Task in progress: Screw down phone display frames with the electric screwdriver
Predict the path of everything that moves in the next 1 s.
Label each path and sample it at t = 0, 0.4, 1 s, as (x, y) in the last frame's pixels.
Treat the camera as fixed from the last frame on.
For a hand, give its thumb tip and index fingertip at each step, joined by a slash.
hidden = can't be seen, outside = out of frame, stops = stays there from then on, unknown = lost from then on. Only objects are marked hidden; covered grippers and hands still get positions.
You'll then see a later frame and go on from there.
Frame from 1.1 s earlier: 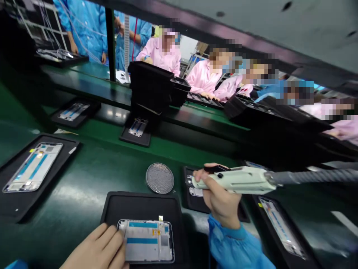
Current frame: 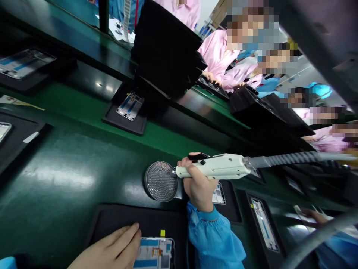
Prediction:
pale green electric screwdriver: (215, 167) (215, 168) (267, 231)
left hand: (134, 256)/(141, 242) (138, 264)/(142, 235) outside/(142, 231)
right hand: (185, 160)/(192, 157) (185, 161)/(192, 158) (204, 203)/(210, 192)

